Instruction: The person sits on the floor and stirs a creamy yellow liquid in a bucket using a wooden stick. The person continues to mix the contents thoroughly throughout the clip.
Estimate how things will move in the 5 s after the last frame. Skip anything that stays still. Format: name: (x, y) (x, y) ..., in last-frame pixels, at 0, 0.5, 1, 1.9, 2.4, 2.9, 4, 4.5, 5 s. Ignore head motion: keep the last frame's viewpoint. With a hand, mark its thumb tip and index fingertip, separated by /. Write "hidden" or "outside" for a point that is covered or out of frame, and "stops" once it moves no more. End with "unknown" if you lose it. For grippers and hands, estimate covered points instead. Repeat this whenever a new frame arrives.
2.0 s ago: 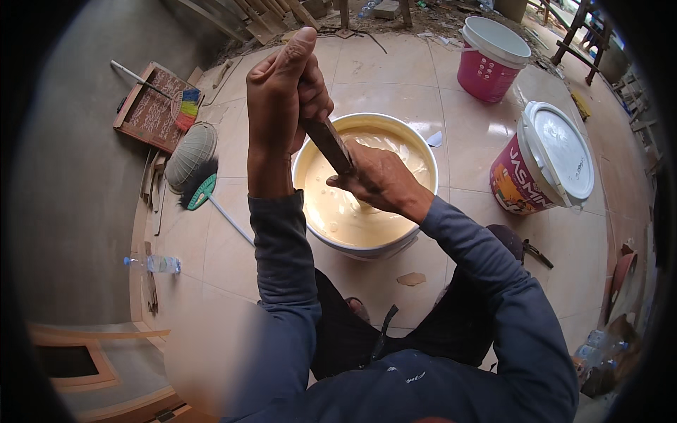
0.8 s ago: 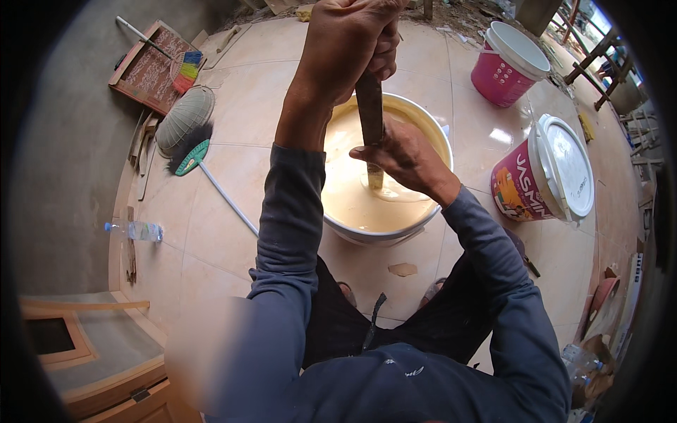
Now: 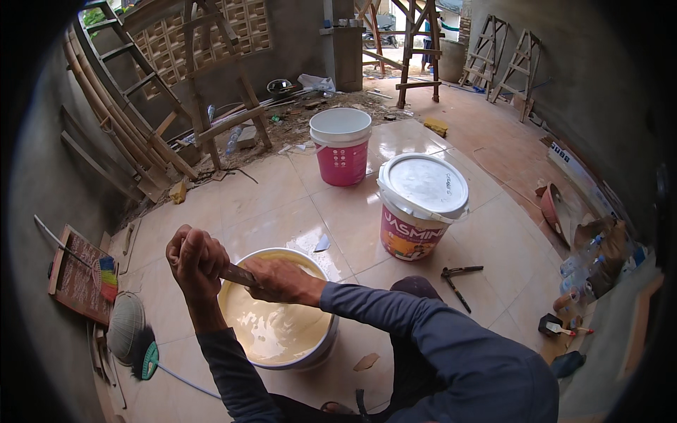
long wooden stirring stick: (241, 276) (238, 304) (243, 284) (235, 289) (234, 295) (246, 286) (236, 284) (231, 306) (232, 278)
left hand: (191, 229)/(194, 255) (188, 227)/(190, 264) (195, 241)/(195, 265) (178, 237)/(185, 266) (172, 224)/(180, 258) (206, 231)/(206, 264) (182, 230)/(189, 262) (181, 226)/(185, 262) (181, 228)/(185, 256)
right hand: (251, 288)/(253, 273) (246, 323)/(246, 308) (251, 292)/(245, 283) (242, 301)/(243, 293) (250, 314)/(253, 305) (247, 301)/(250, 291) (252, 294)/(250, 286) (242, 327)/(251, 314) (247, 290)/(247, 276)

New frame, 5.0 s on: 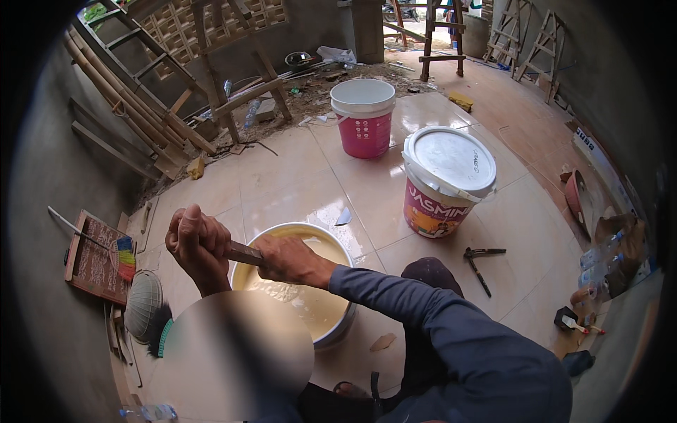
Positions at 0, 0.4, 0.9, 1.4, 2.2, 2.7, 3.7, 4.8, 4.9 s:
long wooden stirring stick: (248, 255) (237, 274) (233, 254) (243, 266) (248, 245) (231, 288) (230, 272) (251, 256) (247, 267)
left hand: (190, 205)/(195, 234) (170, 203)/(179, 232) (170, 192)/(179, 221) (184, 177)/(188, 209) (174, 175)/(196, 206) (157, 159)/(172, 218) (180, 107)/(173, 168) (216, 114)/(215, 156) (221, 71)/(208, 137)
right hand: (264, 266)/(265, 252) (259, 294)/(261, 283) (250, 270)/(250, 263) (259, 293)/(264, 282) (259, 261)/(268, 253) (243, 307)/(245, 294) (233, 291)/(237, 280) (254, 285)/(257, 276) (243, 293)/(249, 277)

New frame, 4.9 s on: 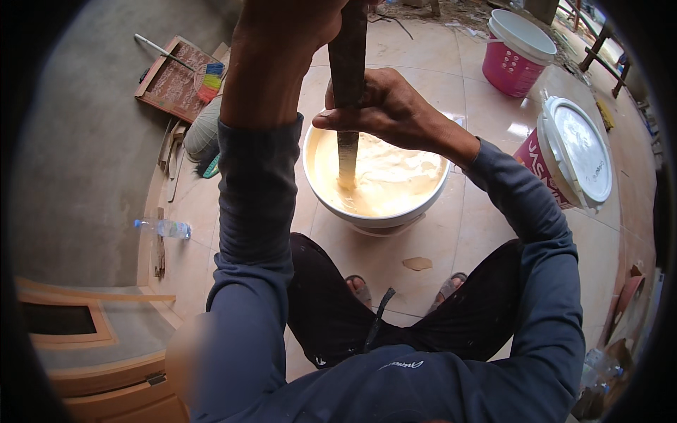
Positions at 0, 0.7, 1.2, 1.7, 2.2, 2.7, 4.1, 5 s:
long wooden stirring stick: (348, 87) (371, 75) (343, 78) (376, 70) (351, 94) (380, 54) (367, 72) (336, 80)
right hand: (322, 125)/(337, 115) (364, 102)/(380, 91) (319, 110)/(337, 79) (374, 95)/(387, 81) (334, 122)/(346, 99) (366, 77)/(377, 61) (361, 105)/(375, 89) (346, 104)/(349, 87)

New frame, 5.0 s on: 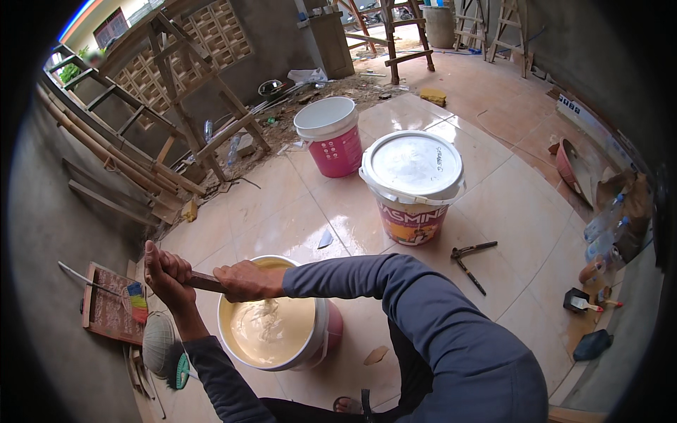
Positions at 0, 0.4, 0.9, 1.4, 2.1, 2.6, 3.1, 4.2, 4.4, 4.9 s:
long wooden stirring stick: (208, 282) (221, 290) (209, 304) (217, 273) (216, 307) (228, 293) (212, 300) (229, 288) (223, 287) (229, 305)
left hand: (143, 245)/(162, 265) (164, 224)/(174, 249) (155, 256)/(163, 277) (164, 227)/(174, 253) (163, 237)/(169, 265) (164, 251)/(176, 273) (157, 251)/(169, 277) (177, 245)/(187, 271) (173, 248)/(185, 272) (162, 244)/(178, 274)
right hand: (229, 291)/(224, 277) (238, 306)/(238, 291) (223, 323)/(217, 301) (230, 292)/(231, 272) (227, 328)/(229, 312) (252, 311)/(248, 298) (227, 317)/(222, 302) (249, 306)/(243, 288) (242, 302)/(236, 288) (251, 324)/(246, 308)

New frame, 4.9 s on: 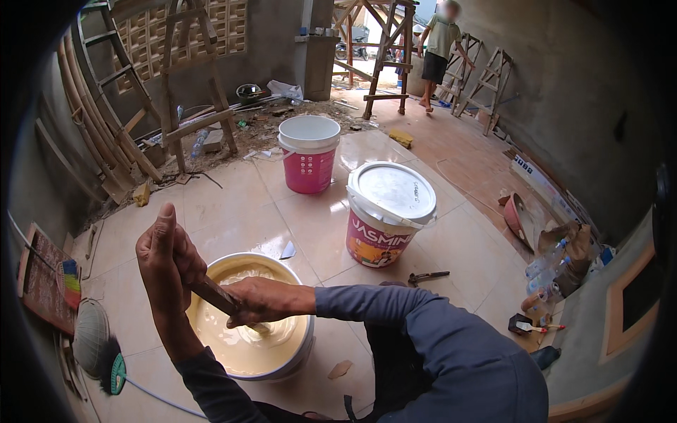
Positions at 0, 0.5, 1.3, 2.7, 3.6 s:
long wooden stirring stick: (222, 299) (202, 307) (201, 316) (209, 285) (201, 303)
left hand: (162, 206)/(172, 250) (160, 226)/(163, 265) (144, 229)/(149, 272) (152, 228)/(160, 260) (153, 231)/(156, 266)
right hand: (235, 326)/(230, 307) (209, 329)/(206, 312) (216, 341)/(209, 322) (218, 303)/(214, 287) (205, 322)/(200, 304)

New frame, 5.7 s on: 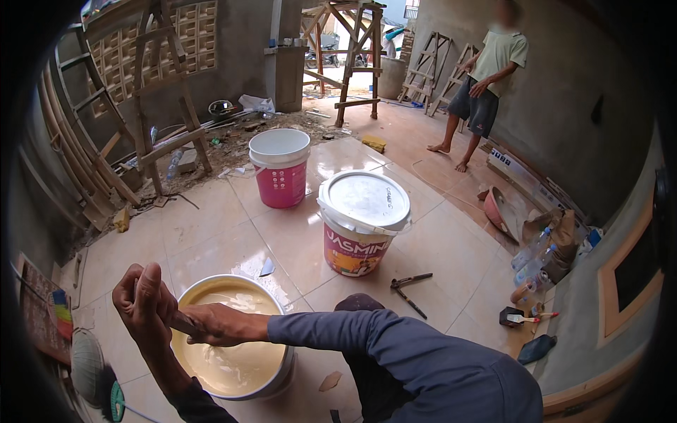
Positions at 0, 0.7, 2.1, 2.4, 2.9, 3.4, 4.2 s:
long wooden stirring stick: (187, 325) (186, 353) (175, 321) (184, 327) (180, 337) (190, 323) (188, 314)
left hand: (144, 264)/(143, 297) (121, 276)/(130, 314) (116, 265)/(126, 295) (111, 270)/(125, 299) (133, 265)/(137, 299) (126, 263)/(138, 300) (136, 264)/(142, 295)
right hand: (195, 343)/(184, 323) (199, 372)/(187, 353) (194, 337)/(188, 320) (209, 342)/(200, 328) (191, 355)/(181, 336) (211, 335)/(199, 321) (205, 323)/(195, 309)

